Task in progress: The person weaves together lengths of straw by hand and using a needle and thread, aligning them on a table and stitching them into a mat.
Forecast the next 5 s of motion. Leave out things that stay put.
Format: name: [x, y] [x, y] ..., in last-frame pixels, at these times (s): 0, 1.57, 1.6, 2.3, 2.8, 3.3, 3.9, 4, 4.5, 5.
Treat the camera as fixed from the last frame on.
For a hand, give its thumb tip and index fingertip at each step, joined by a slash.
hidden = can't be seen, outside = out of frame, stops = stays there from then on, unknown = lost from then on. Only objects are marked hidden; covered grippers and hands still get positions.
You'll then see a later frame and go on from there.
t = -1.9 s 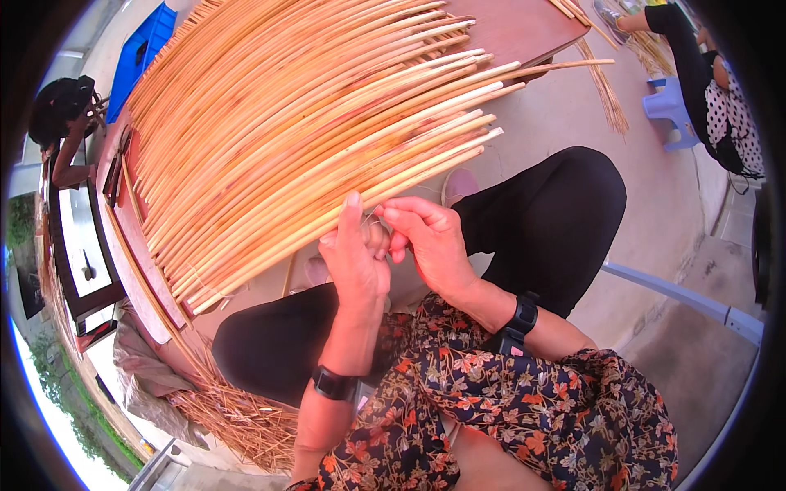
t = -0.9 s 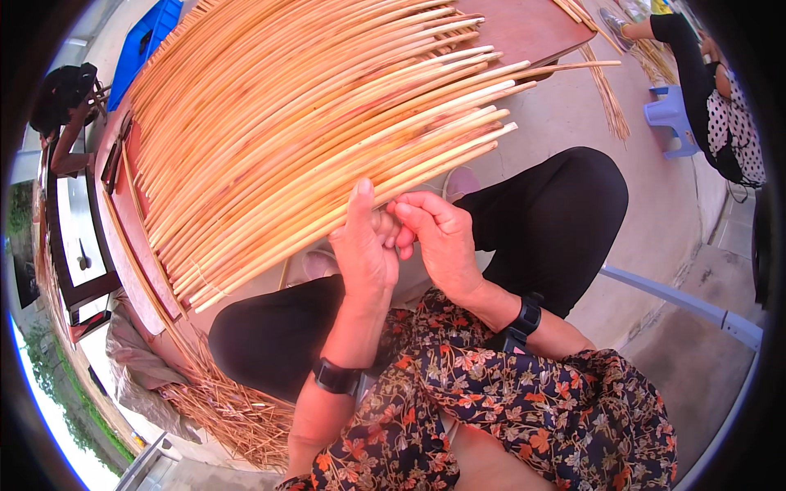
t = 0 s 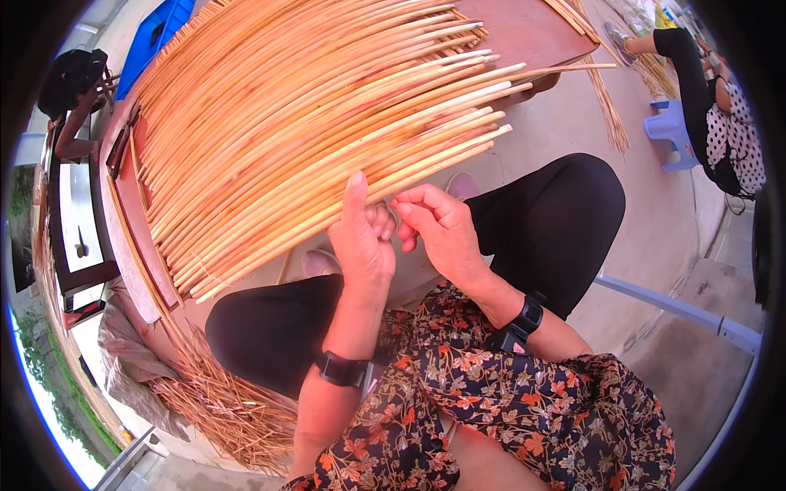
straw mat: [305, 129] [293, 146] [292, 146] [287, 131] [296, 121] [297, 119] [297, 123] stops
sewing needle: [386, 201] [383, 206] [383, 206] [390, 179] [390, 177] [389, 177] [393, 182] stops
thin cream thread: [389, 212] [388, 217] [388, 217] [402, 196] [396, 187] [394, 185] [396, 190] [396, 191] [395, 197] [398, 191]
left hand: [354, 176]/[360, 182] [357, 178]/[361, 182] [358, 179]/[361, 180] [360, 155]/[366, 154] [358, 152]/[363, 162] [356, 150]/[363, 164] [357, 155]/[362, 159] [366, 157]/[365, 160] [365, 162]/[362, 159] [372, 163]/[370, 158]
right hand: [403, 205]/[394, 207] [398, 206]/[393, 209] [399, 205]/[393, 209] [406, 177]/[405, 184] [404, 177]/[401, 182] [404, 177]/[403, 183] [407, 183]/[406, 189] [409, 182]/[406, 188] [407, 190]/[404, 196] [411, 183]/[406, 190]

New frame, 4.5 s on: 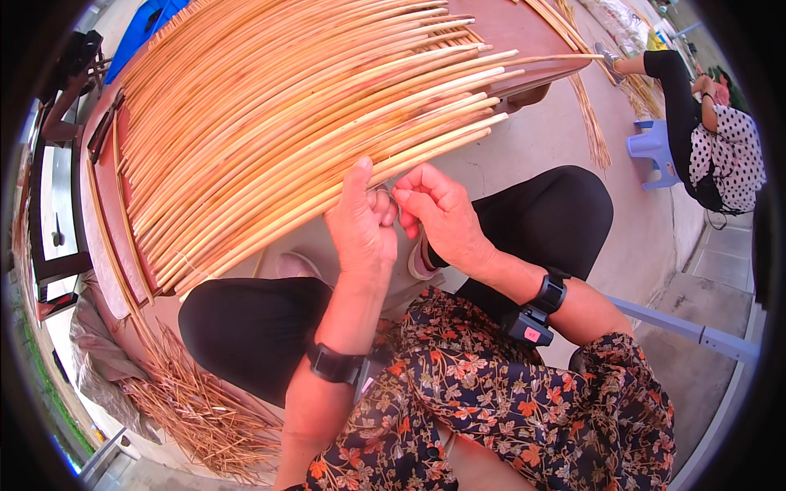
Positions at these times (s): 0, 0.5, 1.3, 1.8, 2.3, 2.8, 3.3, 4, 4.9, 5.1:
straw mat: [292, 120] [295, 117] [297, 111] [294, 112] [292, 109] [295, 100] [282, 113] [283, 106] [286, 113] [290, 111]
thin cream thread: [389, 198] [392, 192] [395, 177] [396, 175] [395, 173] [385, 164] [382, 164] [379, 163] hidden hidden
left hand: [362, 159]/[357, 157] [369, 161]/[365, 156] [375, 152]/[380, 154] [377, 150]/[382, 149] [377, 149]/[378, 145] [367, 137]/[377, 139] [367, 134]/[374, 140] [362, 141]/[359, 142] [378, 153]/[372, 140] [376, 158]/[373, 150]
right hand: [403, 191]/[399, 197] [407, 184]/[400, 191] [399, 144]/[392, 164] [397, 145]/[390, 160] [397, 138]/[388, 150] [386, 130]/[378, 145] [382, 129]/[371, 147] [429, 152]/[431, 131] [385, 139]/[392, 134] [375, 137]/[384, 131]

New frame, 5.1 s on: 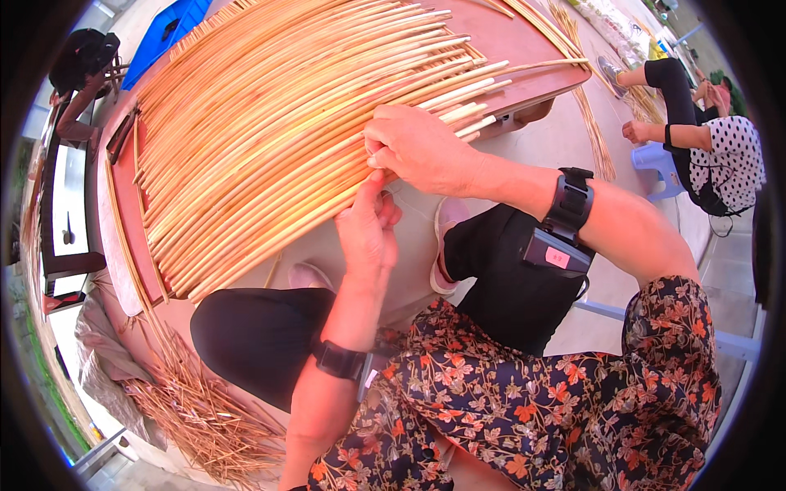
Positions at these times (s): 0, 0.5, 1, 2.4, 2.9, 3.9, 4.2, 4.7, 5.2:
straw mat: [297, 131] [305, 136] [304, 140] [298, 138] [297, 139] [306, 134] [308, 136] [319, 151] [319, 157]
thin cream thread: hidden [350, 176] [343, 186] [345, 172] [360, 158] [395, 112] [386, 107] [412, 126] [403, 132]
left hand: [377, 176]/[374, 168] [386, 193]/[386, 200] [389, 198]/[388, 209] [393, 191]/[391, 188] [395, 188]/[392, 188] [379, 183]/[386, 179] [384, 179]/[386, 175] [394, 200]/[393, 189] [423, 217]/[408, 202]
right hand: [375, 156]/[384, 151] [363, 38]/[354, 53] [361, 100]/[361, 104] [333, 125]/[335, 116] [313, 113]/[322, 121] outside outside outside outside

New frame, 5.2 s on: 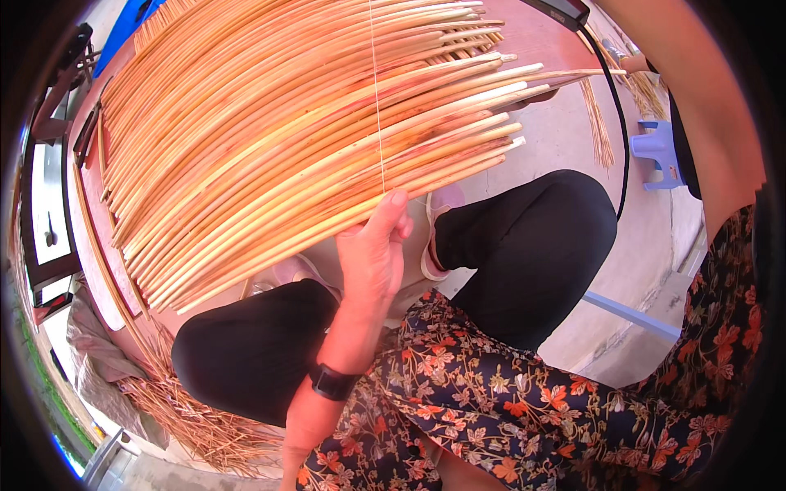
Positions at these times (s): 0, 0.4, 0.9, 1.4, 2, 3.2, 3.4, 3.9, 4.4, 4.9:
straw mat: [289, 129] [292, 126] [293, 129] [284, 136] [258, 89] stops
sewing needle: hidden hidden hidden hidden hidden [306, 55] [309, 55] [318, 56] [327, 57] [324, 76]
thin cream thread: [377, 98] [379, 93] [383, 102] [370, 95] [310, 146] [160, 65] [154, 53] [200, 30] [265, 66] [350, 87]
left hand: [399, 191]/[382, 175] [419, 189]/[403, 172] [427, 194]/[411, 176] [397, 189]/[395, 177] [224, 143]/[232, 124] [161, 90]/[185, 80] [173, 76]/[200, 68] [219, 51]/[249, 49] [269, 70]/[271, 65] [306, 86]/[302, 65]
right hand: outside outside outside outside [382, 10]/[375, 32] [308, 62]/[315, 82] [283, 95]/[288, 117] [315, 62]/[315, 90] [342, 63]/[356, 79] [339, 83]/[350, 81]

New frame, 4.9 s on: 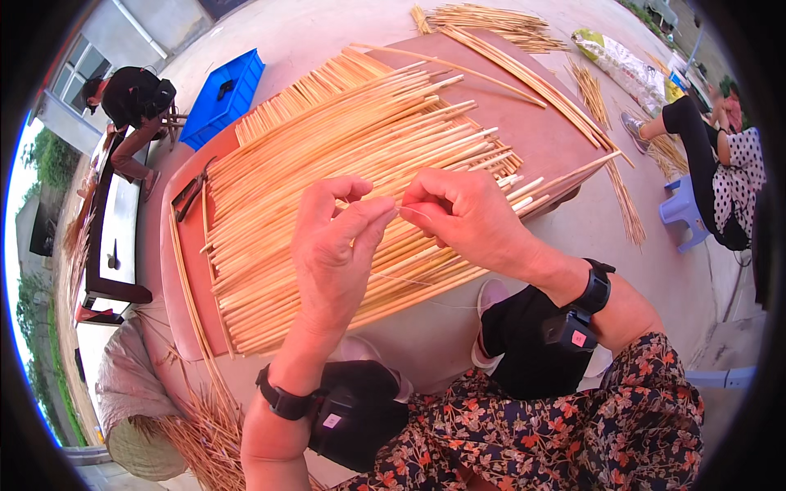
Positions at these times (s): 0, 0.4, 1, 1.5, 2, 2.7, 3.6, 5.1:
sewing needle: [399, 206] [400, 208] [401, 212] [402, 215] [404, 231] [406, 256] [406, 257] [388, 211]
thin cream thread: [415, 215] [396, 208] [435, 322] [356, 293] [357, 267] [391, 288] [402, 279] [392, 223]
left hand: [389, 213]/[386, 200] [396, 218]/[393, 213] [426, 269]/[423, 264] [388, 222]/[400, 225] [398, 226]/[409, 226] [360, 224]/[373, 203] [354, 213]/[365, 218] [389, 233]/[392, 222]
right hand: [409, 212]/[415, 210] [406, 206]/[405, 199] [491, 431]/[483, 435] [467, 206]/[458, 216] [413, 217]/[413, 216] [411, 227]/[412, 237] [413, 221]/[413, 228] [405, 227]/[415, 224]

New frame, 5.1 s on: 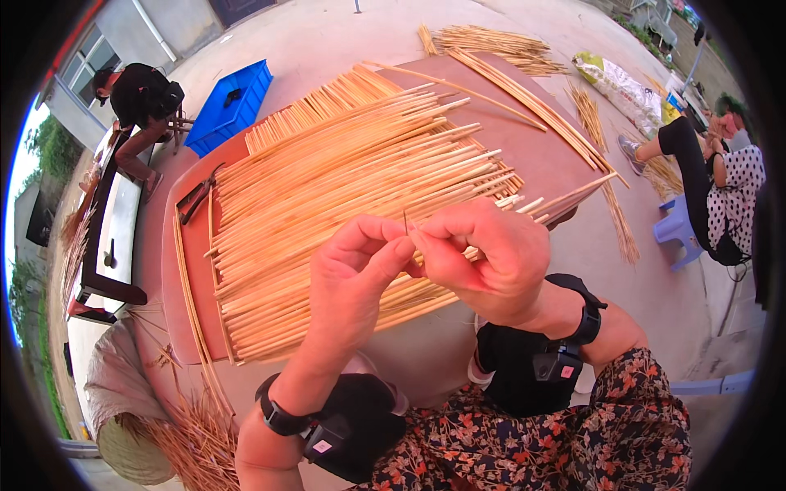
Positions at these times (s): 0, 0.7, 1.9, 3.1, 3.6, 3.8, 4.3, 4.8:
sewing needle: [405, 223] hidden [402, 229] [404, 230] [402, 229] [396, 225] [409, 237] [415, 260]
thin cream thread: [411, 233] [411, 232] [407, 232] [409, 228] [408, 226] [410, 295] [410, 296] [413, 246]
right hand: [422, 238]/[434, 235] [419, 237]/[427, 233] [419, 235]/[429, 232] [426, 227]/[430, 226] [427, 219]/[429, 218] [430, 205]/[425, 213] [419, 221]/[416, 232] [423, 223]/[417, 237]

